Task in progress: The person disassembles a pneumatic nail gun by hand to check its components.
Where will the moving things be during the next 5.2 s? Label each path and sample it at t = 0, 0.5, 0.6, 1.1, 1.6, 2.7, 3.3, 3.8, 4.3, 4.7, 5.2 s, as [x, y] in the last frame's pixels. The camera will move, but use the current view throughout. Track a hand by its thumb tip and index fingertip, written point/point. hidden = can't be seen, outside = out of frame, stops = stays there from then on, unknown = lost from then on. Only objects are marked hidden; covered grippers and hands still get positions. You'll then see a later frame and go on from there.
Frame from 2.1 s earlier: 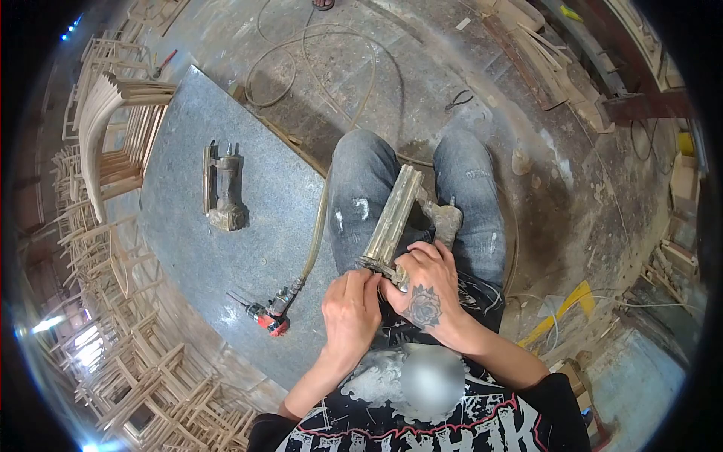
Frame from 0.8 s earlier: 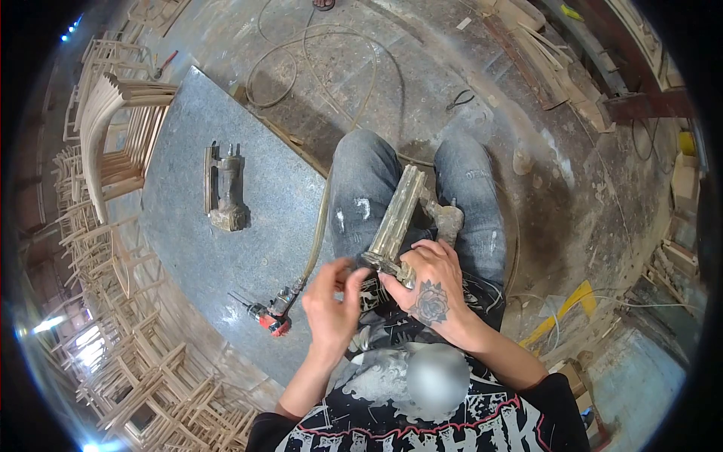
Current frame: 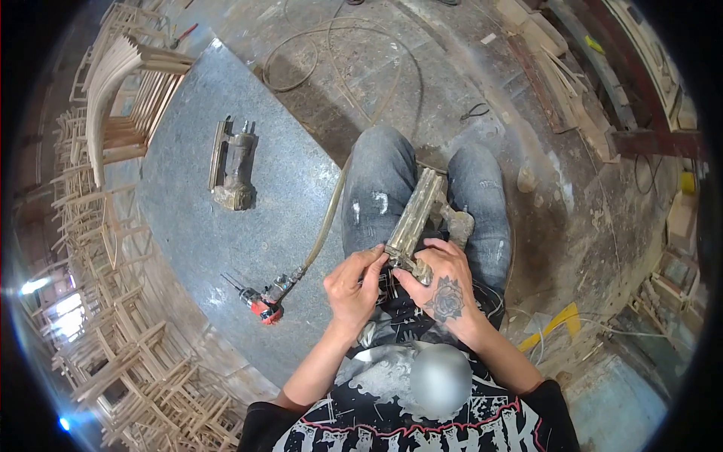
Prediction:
worn metal pneumatic nail gun: [427, 226] [415, 225] [415, 226] [445, 217] [535, 133] [607, 69] [606, 75] [595, 90] [592, 98] [592, 105] [585, 114]
red pneumatic screwdriver: [263, 303] [263, 303] [263, 303] [246, 305] [137, 345] [375, 277] [383, 294] [385, 296] [388, 294] [394, 289] [396, 298]
left hand: [381, 257]/[380, 251] [289, 293]/[306, 297] [276, 291]/[292, 294] [247, 296]/[247, 295] [159, 326]/[152, 275] [398, 289]/[367, 255] [418, 300]/[387, 268] [422, 309]/[400, 282] [424, 310]/[403, 277] [420, 302]/[398, 275] [425, 310]/[405, 281]
right hand: [399, 275]/[415, 263] [402, 276]/[410, 259] [404, 275]/[413, 259] [431, 264]/[437, 250] [505, 189]/[509, 171] [564, 129]/[570, 120] [560, 139]/[569, 129] [543, 149]/[563, 133] [542, 155]/[560, 138] [539, 158]/[558, 146] [536, 165]/[551, 154]

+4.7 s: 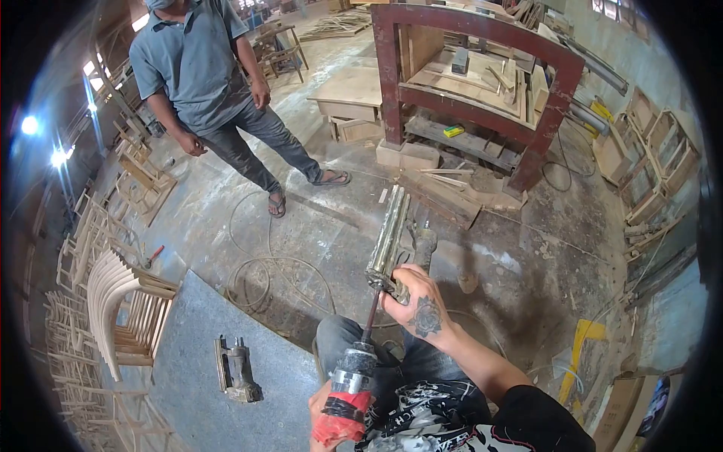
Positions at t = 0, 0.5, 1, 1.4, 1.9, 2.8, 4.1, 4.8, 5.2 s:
worn metal pneumatic nail gun: [396, 243] [397, 251] [401, 295] [399, 295] [400, 287] [363, 284] [321, 352] [315, 356] [311, 357]
red pneumatic screwdriver: [347, 395] [349, 399] [327, 408] [361, 401] [364, 396] [340, 402] outside stops
left hand: [370, 399]/[349, 390] [374, 401]/[353, 390] [355, 409]/[335, 400] [373, 408]/[358, 396] [376, 405]/[365, 393] [358, 416]/[343, 404] outside [321, 387]/[315, 387] [320, 386]/[313, 387]
right hand: [380, 295]/[391, 280] [382, 300]/[393, 286] [389, 311]/[401, 312] [389, 316]/[400, 315] [390, 315]/[406, 311] [357, 322]/[368, 314] [334, 388]/[335, 376] [328, 385]/[319, 370] [327, 384]/[319, 371]

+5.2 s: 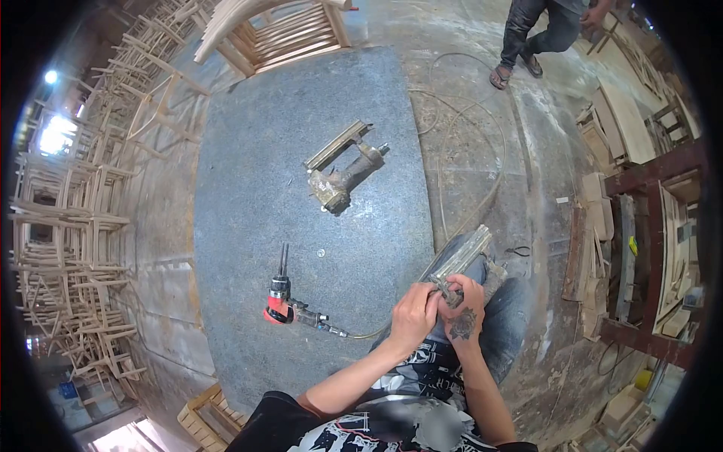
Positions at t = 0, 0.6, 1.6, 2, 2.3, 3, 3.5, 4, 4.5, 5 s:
worn metal pneumatic nail gun: [465, 263] [474, 264] [481, 273] stops
right hand: [441, 297]/[451, 280] [443, 294]/[455, 280] [444, 297]/[460, 278] [448, 300]/[460, 282] stops

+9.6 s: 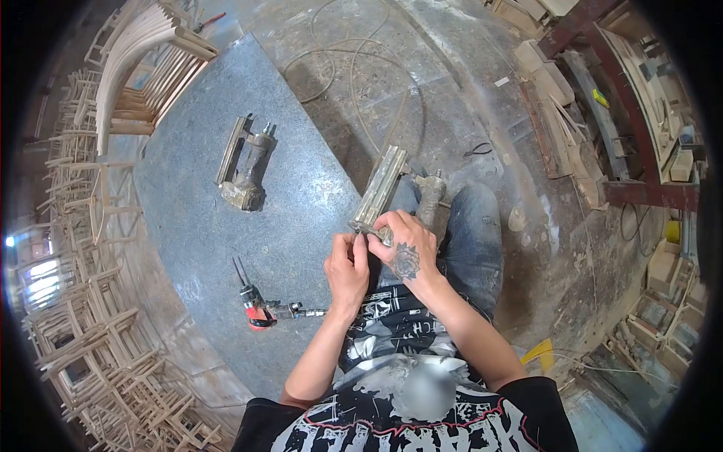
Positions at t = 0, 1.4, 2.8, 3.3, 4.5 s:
worn metal pneumatic nail gun: [393, 198] [390, 199] [387, 198] [387, 198] [446, 207]
left hand: [357, 236]/[356, 243] [285, 245]/[279, 249] [290, 245]/[286, 244] [356, 233]/[349, 221] [388, 197]/[382, 180]
right hand: [373, 237]/[383, 226] [372, 238]/[381, 228] [372, 237]/[381, 228] [373, 237]/[381, 227] [436, 230]/[437, 221]

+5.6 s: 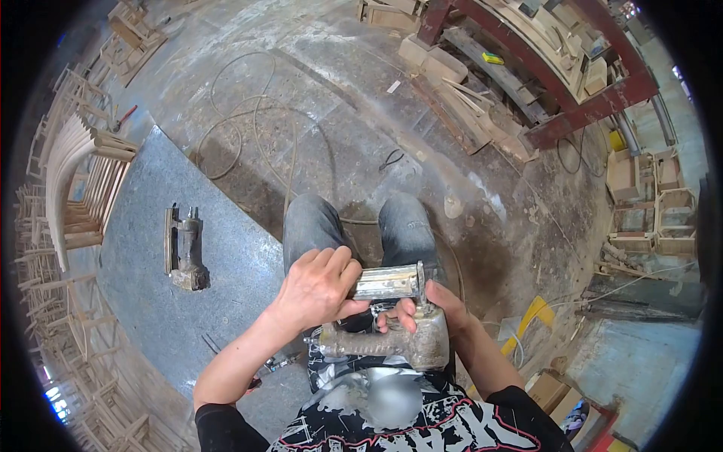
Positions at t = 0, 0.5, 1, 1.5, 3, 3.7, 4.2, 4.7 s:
worn metal pneumatic nail gun: [386, 311] [382, 331] [382, 339] [408, 240] [631, 224] [632, 210] [623, 215] [607, 212]
left hand: [363, 304]/[352, 272] [358, 326]/[341, 304] [366, 335]/[347, 311] [387, 223]/[387, 192] [630, 205]/[634, 213] [633, 201]/[637, 210] [623, 207]/[626, 215] [552, 126]/[548, 124]
right hand: [433, 280]/[409, 314] [428, 295]/[399, 338] [430, 313]/[384, 340] [415, 241]/[389, 226] [630, 212]/[621, 220] [635, 206]/[630, 207] [625, 212]/[620, 213] [610, 208]/[605, 209]

